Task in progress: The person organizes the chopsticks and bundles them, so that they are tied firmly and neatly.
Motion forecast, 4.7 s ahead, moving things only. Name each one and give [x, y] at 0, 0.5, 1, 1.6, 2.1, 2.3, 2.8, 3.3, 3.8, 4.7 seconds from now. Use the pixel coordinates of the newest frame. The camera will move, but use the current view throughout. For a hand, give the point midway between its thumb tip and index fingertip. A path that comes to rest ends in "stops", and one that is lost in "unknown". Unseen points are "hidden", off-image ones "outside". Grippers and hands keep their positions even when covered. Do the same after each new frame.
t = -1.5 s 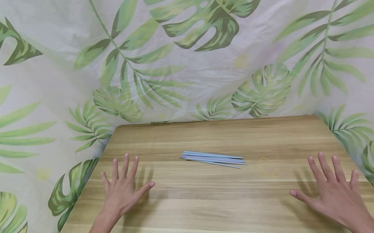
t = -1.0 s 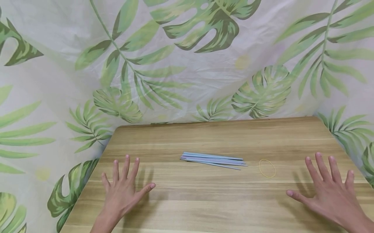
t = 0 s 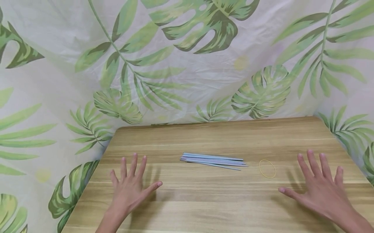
left hand: [146, 168] [155, 163] [168, 157] [180, 152] [186, 152] [187, 151] [192, 152] [192, 153] [191, 155] [192, 160]

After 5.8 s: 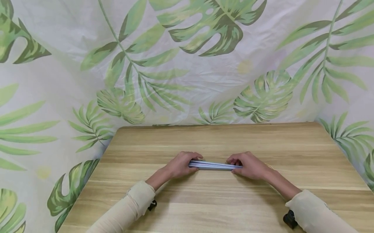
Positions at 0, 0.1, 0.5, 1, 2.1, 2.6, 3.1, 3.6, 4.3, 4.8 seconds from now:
bundle of light blue chopsticks: [216, 166] [216, 166] [216, 166] [216, 166] [217, 159] [217, 157] [217, 157] [218, 152] [217, 156] [220, 153]
left hand: [194, 162] [194, 162] [194, 164] [194, 165] [195, 156] [194, 156] [199, 157] [200, 149] [203, 157] [201, 155]
right hand: [222, 166] [222, 166] [222, 166] [223, 167] [223, 163] [223, 160] [221, 160] [222, 157] [220, 159] [221, 155]

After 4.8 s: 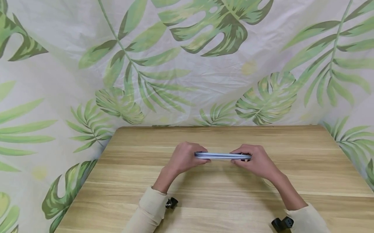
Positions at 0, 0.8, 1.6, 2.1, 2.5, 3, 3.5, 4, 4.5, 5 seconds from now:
right hand: [223, 158] [227, 152] [236, 149] [236, 150] [239, 154] [252, 158] [258, 165] stops

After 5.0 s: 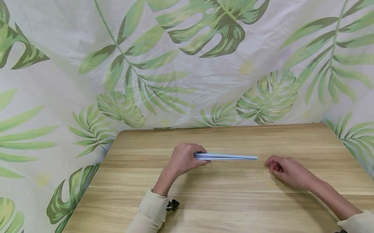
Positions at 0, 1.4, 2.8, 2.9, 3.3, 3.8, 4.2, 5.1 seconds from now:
bundle of light blue chopsticks: [224, 157] [225, 158] [221, 153] [221, 153] [218, 146] [216, 144] stops
yellow rubber band: [274, 178] [260, 160] [245, 153] [243, 152] [242, 147] [240, 145] [239, 145] [235, 155]
left hand: [201, 158] [202, 159] [200, 156] [199, 155] [197, 151] [195, 149] stops
right hand: [260, 167] [246, 149] [237, 149] [236, 149] [237, 147] [235, 149] [233, 151] [223, 163]

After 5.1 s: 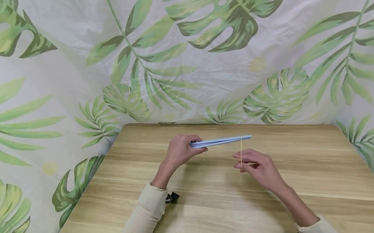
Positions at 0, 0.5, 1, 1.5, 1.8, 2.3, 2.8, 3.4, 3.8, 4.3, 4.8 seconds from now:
bundle of light blue chopsticks: [219, 141] [218, 140] [223, 142] [224, 148] [225, 150] [225, 152] [224, 152] [223, 148] [220, 142] [220, 142] [220, 138]
yellow rubber band: [241, 153] [246, 152] [249, 157] [256, 155] [251, 158] [249, 158] [245, 160] [244, 157] [241, 153] [242, 155] [244, 154]
left hand: [198, 147] [198, 146] [199, 145] [199, 149] [199, 152] [204, 155] [203, 156] [202, 152] [200, 148] stops
right hand: [228, 161] [234, 151] [236, 147] [242, 144] [238, 149] [237, 151] [233, 155] [237, 152] [233, 163] [228, 159] [235, 150]

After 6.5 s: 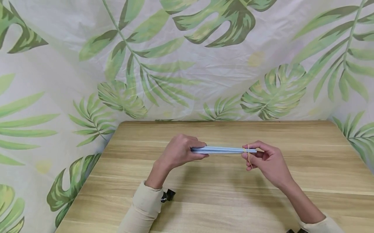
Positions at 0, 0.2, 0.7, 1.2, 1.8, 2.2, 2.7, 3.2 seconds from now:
yellow rubber band: [248, 154] [244, 153] [242, 150] [241, 152] [240, 154] [239, 157] [238, 152] [237, 154]
right hand: [236, 153] [236, 153] [238, 152] [237, 153] [232, 154] [225, 156] [234, 153] [230, 155]

